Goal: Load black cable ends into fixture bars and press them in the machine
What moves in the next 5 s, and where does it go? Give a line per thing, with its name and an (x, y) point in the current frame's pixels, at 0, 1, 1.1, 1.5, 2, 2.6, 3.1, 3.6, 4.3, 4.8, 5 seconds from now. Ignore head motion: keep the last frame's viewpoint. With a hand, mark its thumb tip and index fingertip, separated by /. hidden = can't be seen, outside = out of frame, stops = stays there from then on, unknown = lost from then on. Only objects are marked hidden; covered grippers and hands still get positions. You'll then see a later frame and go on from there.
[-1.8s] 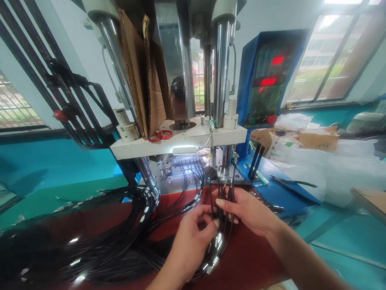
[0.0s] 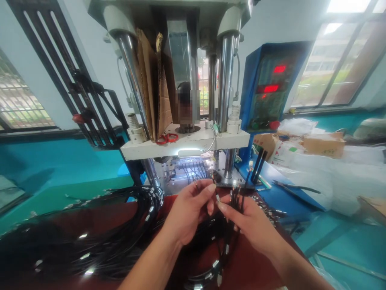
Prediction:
bunch of black cables with metal plugs: (230, 232) (232, 230) (232, 230) (232, 230) (231, 233) (229, 235) (225, 236) (219, 228) (218, 226) (221, 226) (219, 229)
right hand: (220, 205)/(215, 212) (224, 197)/(223, 211) (224, 197)/(223, 211) (222, 203)/(221, 214) (218, 241)/(215, 230) (220, 225)/(215, 213) (222, 224)/(216, 217) (222, 225)/(223, 233) (225, 224)/(221, 228) (220, 239)/(219, 251) (226, 217)/(229, 230)

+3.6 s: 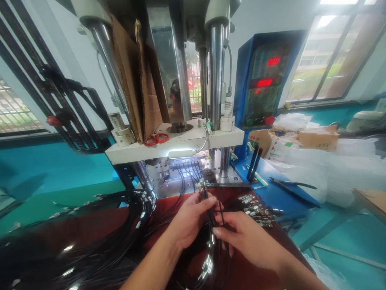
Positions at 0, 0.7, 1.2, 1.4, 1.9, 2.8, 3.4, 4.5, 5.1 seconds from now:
bunch of black cables with metal plugs: (212, 234) (212, 232) (215, 231) (213, 235) (221, 243) (217, 251) (222, 258) stops
dark metal fixture bar: (232, 184) (232, 184) (232, 184) (232, 184) (224, 184) (244, 216) stops
left hand: (216, 199)/(215, 199) (217, 201)/(212, 200) (220, 204)/(215, 201) (220, 207)/(216, 206) (226, 221)/(225, 214) (232, 225)/(229, 221) (248, 236)/(248, 248) (240, 234)/(239, 234) (241, 230)/(237, 233)
right hand: (216, 231)/(216, 238) (219, 229)/(216, 233) (214, 246)/(213, 259) (220, 221)/(224, 235) (224, 185)/(220, 187) (245, 215)/(240, 222) (248, 215)/(238, 220) (250, 218)/(240, 218) (250, 218)/(240, 217)

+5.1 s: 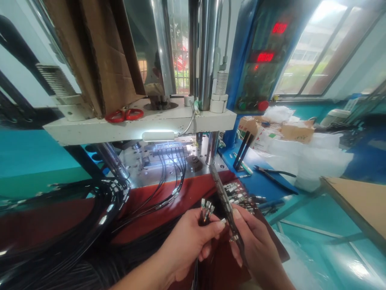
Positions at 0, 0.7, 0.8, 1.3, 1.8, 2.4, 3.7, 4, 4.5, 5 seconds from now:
bunch of black cables with metal plugs: (200, 254) (201, 261) (200, 262) (203, 255) (198, 253) (200, 257) (200, 262) (198, 256) stops
left hand: (224, 223)/(219, 226) (228, 231)/(223, 241) (229, 230)/(222, 242) (218, 230)/(218, 221) (219, 223)/(210, 218) (226, 222)/(218, 231) (224, 222)/(219, 230) (212, 212)/(211, 210) (211, 216)/(206, 211) (215, 212)/(211, 214)

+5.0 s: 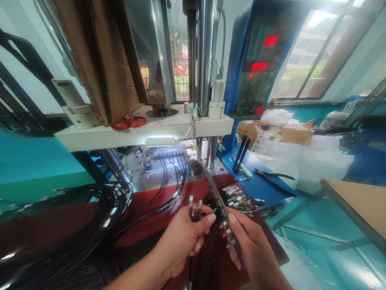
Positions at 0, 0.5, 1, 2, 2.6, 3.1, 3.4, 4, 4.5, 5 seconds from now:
bunch of black cables with metal plugs: (199, 258) (200, 258) (200, 262) (195, 254) (192, 258) (192, 258) (191, 256) (194, 248) (191, 252) (191, 254)
dark metal fixture bar: (224, 214) (223, 212) (221, 214) (221, 216) (216, 218) (220, 216) (219, 215) (220, 215) (216, 216) (219, 216)
left hand: (215, 214)/(211, 216) (219, 213)/(210, 227) (218, 215)/(211, 226) (211, 209)/(205, 217) (209, 212)/(204, 218) (184, 223)/(184, 218) (187, 218)/(183, 215) (204, 201)/(197, 209) (204, 204)/(197, 216) (187, 201)/(186, 213)
right hand: (230, 214)/(219, 210) (229, 215)/(219, 211) (226, 216)/(217, 211) (226, 217)/(216, 214) (222, 221)/(211, 219) (225, 217)/(215, 214) (225, 217)/(215, 215) (224, 217)/(214, 213) (223, 219)/(212, 216) (225, 217)/(213, 217)

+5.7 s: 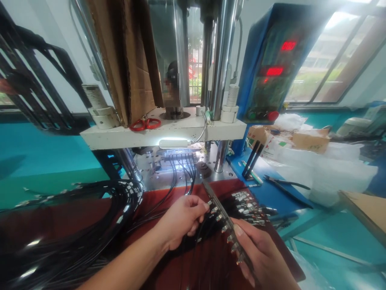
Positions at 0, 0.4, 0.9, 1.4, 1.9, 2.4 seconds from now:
bunch of black cables with metal plugs: (206, 250) (205, 251) (208, 249) (203, 227) (198, 215) (198, 215)
dark metal fixture bar: (228, 222) (226, 222) (228, 223) (218, 201) (216, 204) (216, 204)
left hand: (213, 203)/(205, 213) (212, 204)/(205, 214) (205, 204)/(202, 212) unknown
right hand: (236, 225)/(222, 221) (232, 226)/(220, 221) (229, 228)/(221, 224) (219, 206)/(220, 217) (201, 162)/(199, 166) (186, 152)/(188, 151)

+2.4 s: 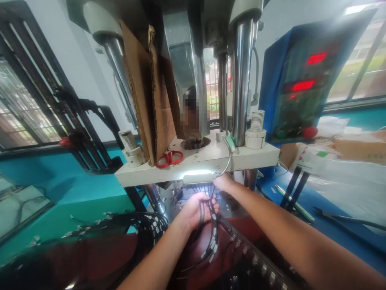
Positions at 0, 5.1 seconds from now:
dark metal fixture bar: (198, 185) (236, 218)

